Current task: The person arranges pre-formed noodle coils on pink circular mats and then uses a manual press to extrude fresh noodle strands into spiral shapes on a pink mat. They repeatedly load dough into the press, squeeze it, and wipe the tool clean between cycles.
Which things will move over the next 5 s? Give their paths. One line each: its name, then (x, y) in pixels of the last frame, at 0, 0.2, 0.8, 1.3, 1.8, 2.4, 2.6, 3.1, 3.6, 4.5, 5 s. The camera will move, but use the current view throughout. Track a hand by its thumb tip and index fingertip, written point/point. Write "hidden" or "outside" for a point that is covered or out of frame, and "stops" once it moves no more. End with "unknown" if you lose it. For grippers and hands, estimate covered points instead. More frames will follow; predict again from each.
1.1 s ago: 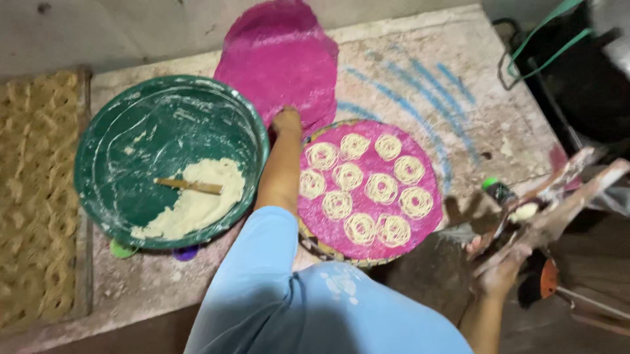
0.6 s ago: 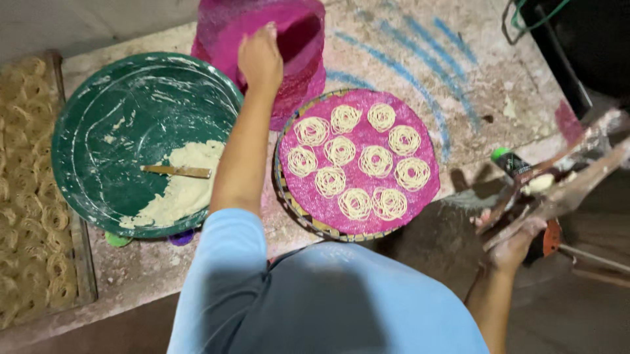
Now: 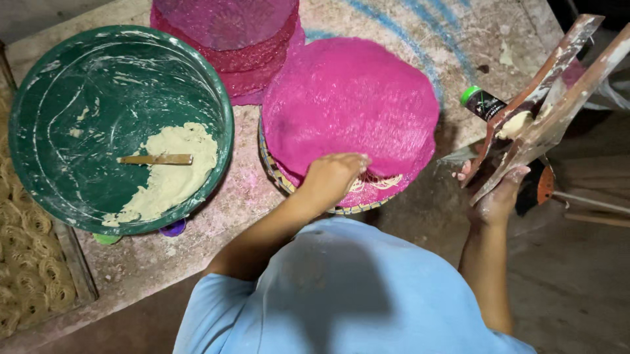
pink circular mat: (351, 106) (350, 117) stops
wooden noodle press: (522, 133) (518, 137) (327, 142) (319, 134) (322, 123) (338, 108) (311, 117) (297, 96) (296, 85) (297, 76) (163, 299)
left hand: (362, 168)/(366, 164) (365, 192)/(361, 175) (222, 99)/(252, 111) (218, 91)/(248, 105) (227, 86)/(254, 94) (290, 125)/(276, 101) (222, 74)/(240, 73) (215, 68)/(230, 83) (209, 51)/(223, 67) (275, 146)/(265, 118) (163, 310)/(194, 297)
right hand: (532, 174)/(498, 141) (529, 179)/(497, 149) (368, 147)/(386, 174) (353, 142)/(366, 153) (358, 131)/(370, 138) (371, 117)/(378, 139) (351, 110)/(367, 142) (322, 92)/(342, 100) (326, 80)/(345, 92) (334, 107)/(339, 101) (190, 325)/(206, 259)

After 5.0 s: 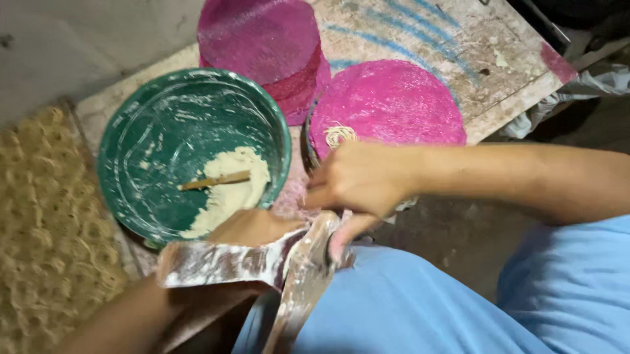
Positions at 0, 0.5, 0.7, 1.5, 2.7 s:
wooden noodle press: (290, 261) (174, 209) (172, 176) (147, 191) (202, 167)
wooden spatula: (215, 181) (215, 181) (219, 181) (235, 182) (209, 173)
left hand: (278, 283)/(301, 272) (139, 293)/(161, 295) (182, 214)/(197, 212) (168, 187)/(146, 177) (220, 180)/(209, 146)
right hand: (342, 256)/(334, 208) (280, 152)/(278, 142) (216, 99)/(206, 90) (258, 183)/(262, 181) (235, 164)/(220, 167)

